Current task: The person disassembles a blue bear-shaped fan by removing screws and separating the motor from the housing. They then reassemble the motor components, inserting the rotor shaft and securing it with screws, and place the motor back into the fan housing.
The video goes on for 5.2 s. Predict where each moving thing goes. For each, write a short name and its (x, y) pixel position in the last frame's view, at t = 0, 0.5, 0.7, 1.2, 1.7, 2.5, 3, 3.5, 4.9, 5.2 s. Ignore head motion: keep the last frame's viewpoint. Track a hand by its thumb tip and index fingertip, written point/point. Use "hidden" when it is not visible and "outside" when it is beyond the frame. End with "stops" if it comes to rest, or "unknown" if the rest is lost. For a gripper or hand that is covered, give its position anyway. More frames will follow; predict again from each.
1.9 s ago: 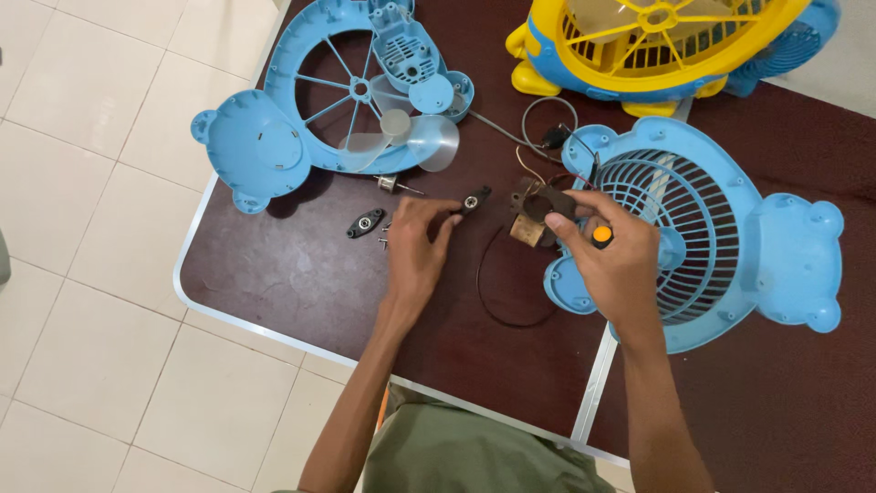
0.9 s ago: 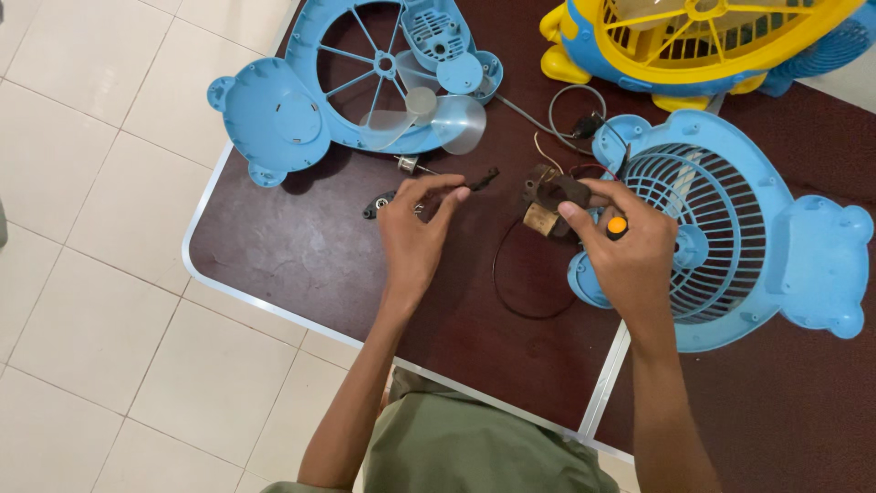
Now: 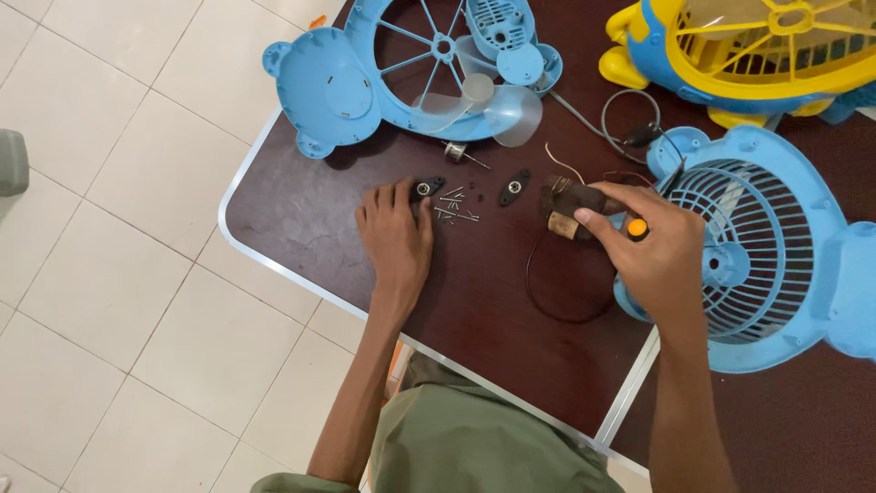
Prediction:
dark motor stator with coil and wires: (575, 207) (576, 205) (590, 207) (658, 226) (693, 236) (679, 239) (690, 252) (680, 259) (691, 244) (683, 244)
black oval bearing bracket: (424, 188) (443, 181) (500, 179) (642, 183) (687, 178) (702, 200) (710, 208) (703, 222) hidden hidden
screwdriver with orange-capped handle: (637, 227) (640, 224) (667, 226) (751, 255) (784, 279) (765, 285) (760, 310) (748, 334) (770, 300) (760, 293)
left hand: (426, 201)/(412, 180) (434, 196)/(427, 182) (480, 194)/(479, 174) (604, 194)/(614, 168) (642, 183)/(653, 156) (666, 207)/(681, 184) (662, 208)/(675, 183) (655, 223)/(672, 209) (678, 216)/(694, 195) (674, 217)/(692, 204)
right hand: (582, 213)/(599, 184) (585, 209)/(599, 179) (605, 216)/(618, 182) (688, 229)/(693, 200) (727, 245)/(736, 215) (701, 251)/(716, 222) (693, 271)/(723, 247) (693, 291)/(717, 270) (711, 259)/(734, 232) (706, 253)/(721, 227)

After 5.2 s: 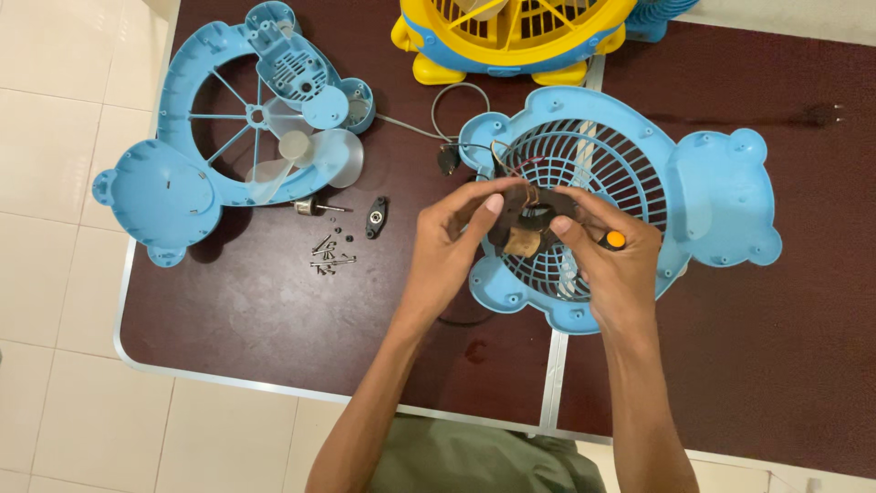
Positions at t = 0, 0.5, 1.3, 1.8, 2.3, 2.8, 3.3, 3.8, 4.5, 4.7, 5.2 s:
dark motor stator with coil and wires: (528, 220) (520, 215) (511, 212) (518, 219) (538, 213) (545, 206) (553, 198) (561, 194) (553, 206) (559, 208) (555, 216)
black oval bearing bracket: hidden hidden (523, 196) (527, 201) (540, 195) (552, 188) (567, 184) (575, 182) (552, 195) (558, 197) (557, 204)
screwdriver with orange-capped handle: (615, 240) (600, 240) (577, 267) (589, 269) (611, 248) (614, 233) (627, 227) (627, 215) (592, 220) stops
left hand: (501, 202)/(517, 182) (503, 219)/(504, 182) (485, 207)/(495, 173) (496, 231)/(503, 189) (535, 207)/(528, 160) (564, 250)/(539, 150) (561, 242)/(534, 157) (589, 314)/(593, 288) (548, 234)/(543, 166) (549, 227)/(549, 167) (532, 221)/(548, 185)
right hand: (552, 221)/(562, 189) (534, 232)/(555, 180) (514, 242)/(544, 198) (528, 244)/(549, 202) (555, 231)/(570, 206) (565, 205)/(566, 201) (582, 197)/(580, 192) (580, 192)/(594, 189) (559, 201)/(569, 201) (562, 204)/(566, 206) (562, 219)/(562, 226)

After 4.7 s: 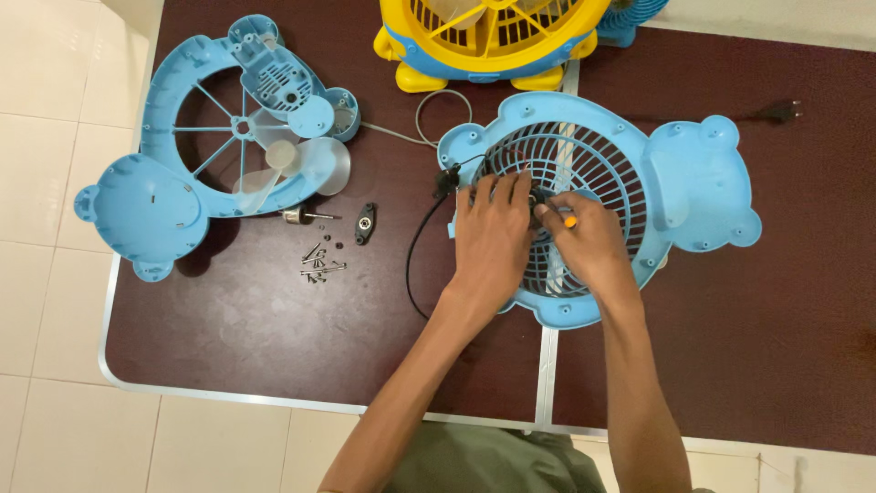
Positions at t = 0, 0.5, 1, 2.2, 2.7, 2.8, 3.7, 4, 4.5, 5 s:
dark motor stator with coil and wires: (538, 212) (535, 220) (532, 219) (483, 218) stops
screwdriver with orange-capped handle: (569, 222) (568, 228) (559, 226) (352, 234) (348, 230) (350, 228) (355, 230) (356, 231) (366, 252) (380, 231)
metal rotor with shaft: (293, 214) (293, 214) (293, 214) (293, 214) (293, 214) (291, 220) (284, 257) (285, 256) (293, 256) (301, 254)
small black washer: (338, 245) (338, 245) (338, 245) hidden hidden hidden hidden hidden hidden (299, 231)
left hand: (530, 231)/(526, 173) (513, 226)/(526, 190) (512, 228)/(524, 196) (304, 256)/(289, 236) (310, 254)/(293, 232) (309, 252)/(289, 230) (306, 266)/(279, 249) (307, 266)/(281, 249) (315, 265)/(289, 248) (325, 264)/(299, 247)
right hand: (541, 208)/(545, 210) (542, 223)/(543, 229) (537, 227)/(538, 234) (330, 236)/(338, 221) (328, 225)/(336, 213) (328, 222)/(336, 218) (334, 227)/(325, 219) (333, 233)/(329, 224) (345, 255)/(342, 241) (341, 227)/(338, 216)

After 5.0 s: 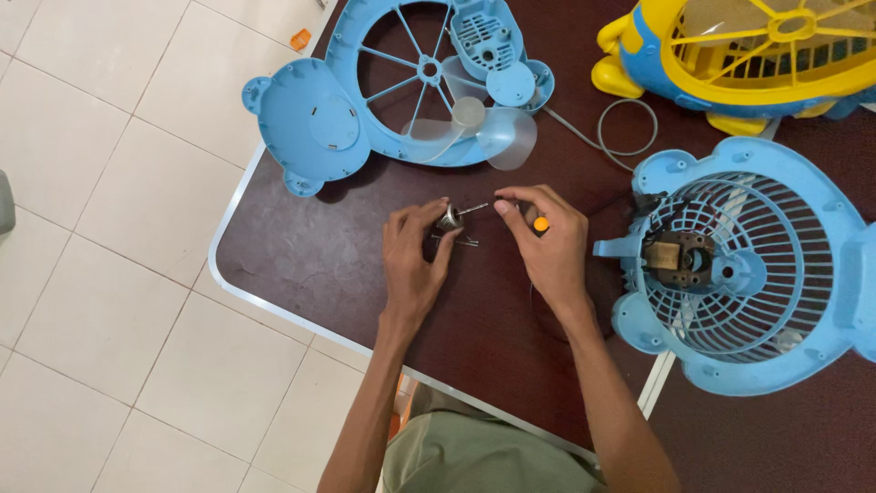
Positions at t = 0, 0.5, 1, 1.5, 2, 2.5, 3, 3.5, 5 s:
screwdriver with orange-capped handle: (541, 225) (535, 228) (539, 225) (541, 221) (541, 221) (532, 229) (539, 224) (526, 227) (498, 219)
left hand: (456, 233)/(444, 208) (457, 233)/(445, 206) (461, 230)/(449, 202) (460, 230)/(449, 199) (462, 229)/(452, 200) (463, 231)/(454, 201) (465, 230)/(456, 199) (469, 232)/(462, 200) (446, 221)/(426, 196)
right hand: (500, 205)/(501, 193) (497, 209)/(496, 194) (500, 206)/(497, 191) (499, 205)/(498, 192) (500, 208)/(500, 189) (496, 208)/(497, 190) (499, 209)/(499, 193) (489, 217)/(491, 202) (471, 214)/(476, 195)

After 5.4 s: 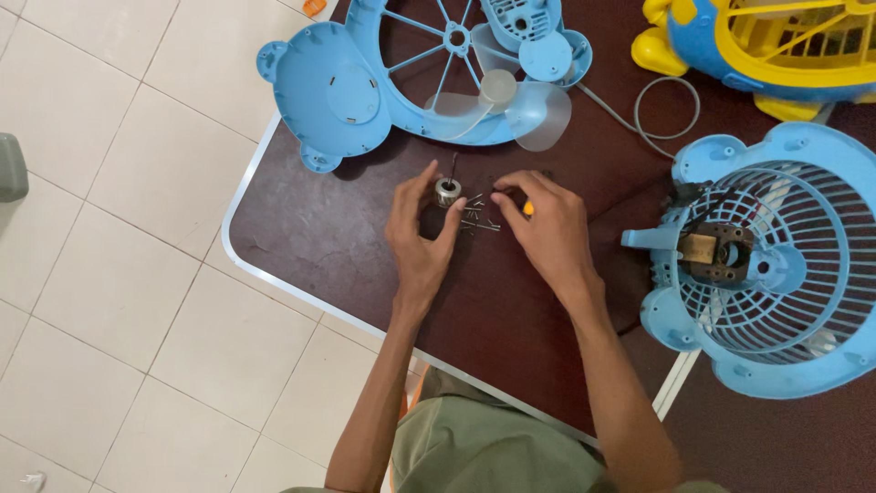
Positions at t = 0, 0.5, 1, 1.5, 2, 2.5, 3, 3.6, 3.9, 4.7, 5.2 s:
screwdriver with orange-capped handle: (528, 208) (564, 216) (518, 191) (549, 206) (598, 230) (616, 238) (603, 249) (592, 247) (596, 240) (547, 235) (536, 220)
metal rotor with shaft: (448, 192) (475, 179) (448, 180) (473, 191) (502, 202) (511, 210) (523, 211) (522, 202) (519, 199) (489, 207) (477, 204)
left hand: (462, 204)/(438, 169) (492, 194)/(470, 173) (456, 190)/(430, 172) (482, 204)/(465, 173) (511, 224)/(495, 184) (522, 234)/(506, 192) (533, 233)/(518, 192) (532, 224)/(517, 185) (529, 221)/(512, 183) (497, 221)/(489, 188) (484, 218)/(476, 187)
right hand: (494, 197)/(499, 183) (526, 198)/(525, 187) (493, 176)/(495, 160) (504, 186)/(510, 173) (536, 206)/(547, 193) (551, 214)/(559, 195) (555, 211)/(567, 203) (555, 204)/(557, 189) (552, 202)/(554, 186) (506, 211)/(510, 196) (497, 201)/(499, 188)

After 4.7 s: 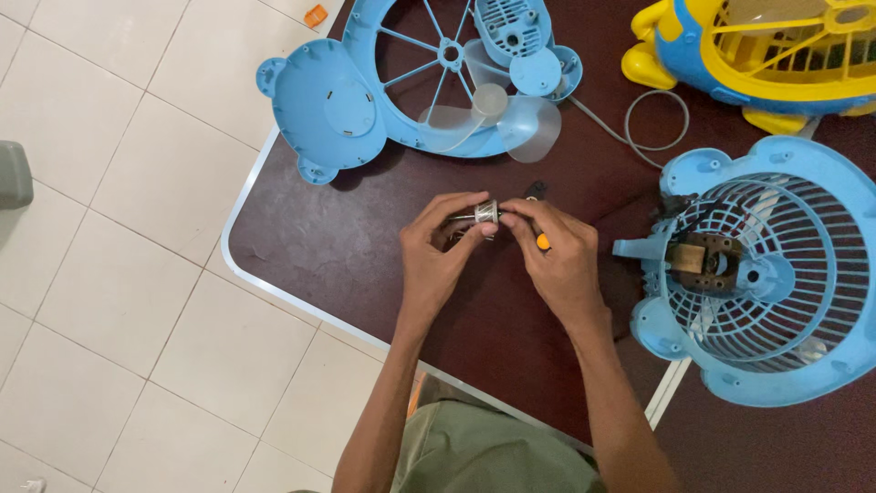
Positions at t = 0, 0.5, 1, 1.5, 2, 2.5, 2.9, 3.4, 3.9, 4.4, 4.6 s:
screwdriver with orange-capped handle: (543, 241) (533, 226) (522, 226) (514, 228) (512, 214) (571, 223) (568, 219) (498, 219) (494, 219) (504, 212) (505, 213)
metal rotor with shaft: (486, 212) (475, 210) (467, 206) (460, 205) (447, 207) (449, 205) (449, 205) (444, 202) stops
left hand: (494, 226)/(486, 194) (481, 223)/(474, 192) (471, 218)/(465, 189) (465, 220)/(459, 188) (456, 217)/(447, 188) (457, 218)/(446, 188) (455, 217)/(446, 189) (451, 213)/(441, 185) stops
right hand: (503, 217)/(506, 202) (494, 207)/(496, 194) (483, 210)/(486, 195) (474, 210)/(475, 194) (490, 198)/(490, 183) (480, 196)/(492, 186) (481, 198)/(495, 195) (473, 205)/(472, 196) (464, 203)/(466, 192) stops

